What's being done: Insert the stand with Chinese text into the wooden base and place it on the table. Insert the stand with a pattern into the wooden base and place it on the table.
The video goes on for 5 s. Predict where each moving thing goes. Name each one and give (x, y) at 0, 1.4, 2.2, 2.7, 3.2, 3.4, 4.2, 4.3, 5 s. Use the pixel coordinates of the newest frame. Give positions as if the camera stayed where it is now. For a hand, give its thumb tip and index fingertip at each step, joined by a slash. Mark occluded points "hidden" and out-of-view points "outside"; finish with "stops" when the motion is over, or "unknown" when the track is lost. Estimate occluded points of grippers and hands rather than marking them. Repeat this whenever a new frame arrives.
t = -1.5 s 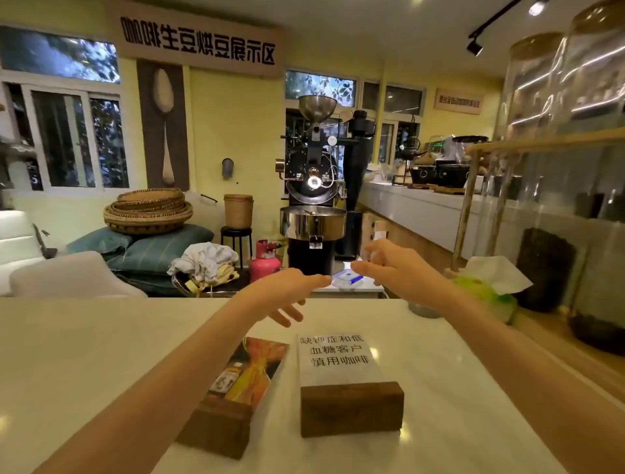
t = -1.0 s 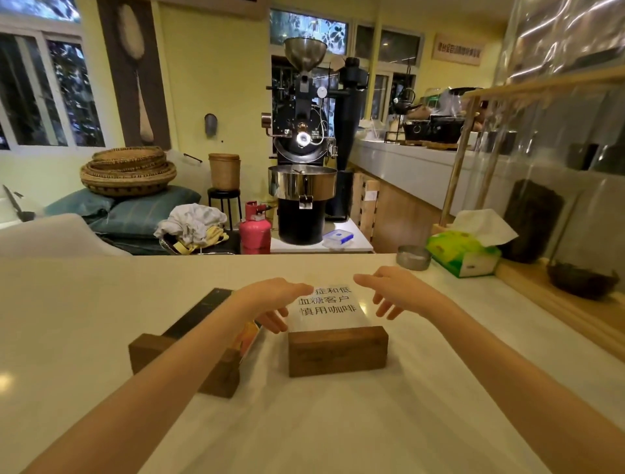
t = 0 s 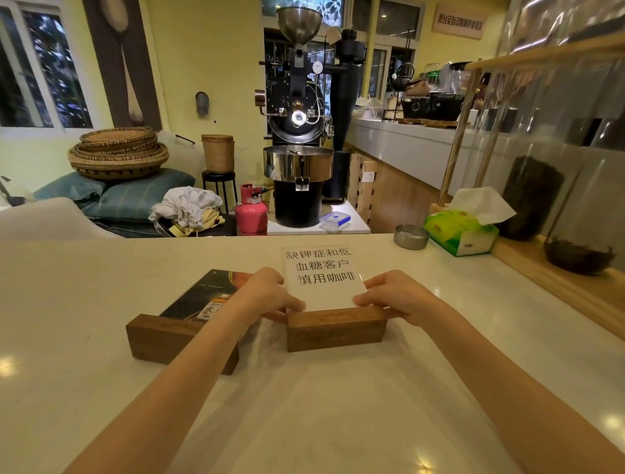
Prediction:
white Chinese text sign with wooden base: (329, 295) (338, 262) stops
orange and black patterned sign with wooden base: (198, 315) (198, 315) (198, 315) (194, 314) (198, 277) (196, 267) (198, 273) (198, 274) (203, 273)
left hand: (306, 306)/(292, 286) (308, 287)/(309, 263) (194, 283)/(191, 279) (184, 305)/(183, 301) (191, 278)/(192, 263) (193, 273)/(193, 256) (202, 277)/(196, 261) (202, 278)/(195, 264) (218, 264)/(191, 224)
right hand: (351, 301)/(357, 292) (359, 282)/(363, 262) (245, 314)/(250, 323) (233, 325)/(235, 325) (241, 299)/(251, 282) (243, 296)/(252, 276) (250, 305)/(258, 278) (249, 305)/(257, 280) (274, 309)/(273, 286)

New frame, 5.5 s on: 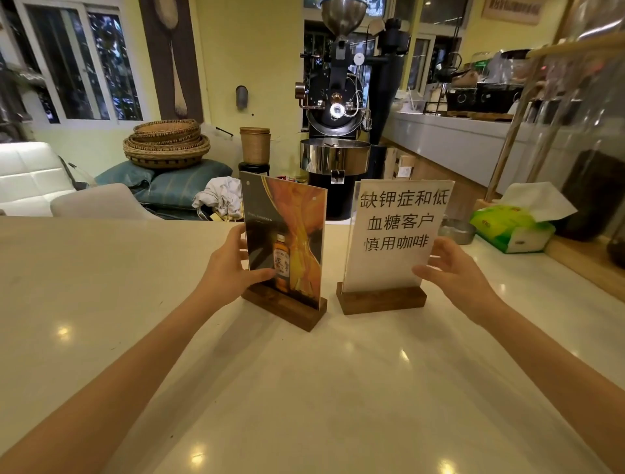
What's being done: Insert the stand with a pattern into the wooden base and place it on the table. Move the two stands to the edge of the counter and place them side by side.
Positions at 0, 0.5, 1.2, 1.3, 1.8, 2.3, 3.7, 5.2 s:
white Chinese text sign with wooden base: (394, 246) (408, 247) (530, 257) (547, 259) outside outside outside outside
orange and black patterned sign with wooden base: (284, 249) (299, 243) (421, 227) (440, 228) (527, 230) (578, 231) (613, 223) outside
left hand: (277, 268)/(255, 224) (292, 264)/(270, 223) (410, 247)/(390, 213) (428, 247)/(408, 213) (512, 248)/(493, 216) (553, 251)/(541, 213) (577, 271)/(575, 275) (608, 294)/(616, 285)
right hand: (411, 266)/(418, 238) (430, 270)/(421, 242) (557, 282)/(551, 250) (578, 287)/(570, 257) outside outside outside outside

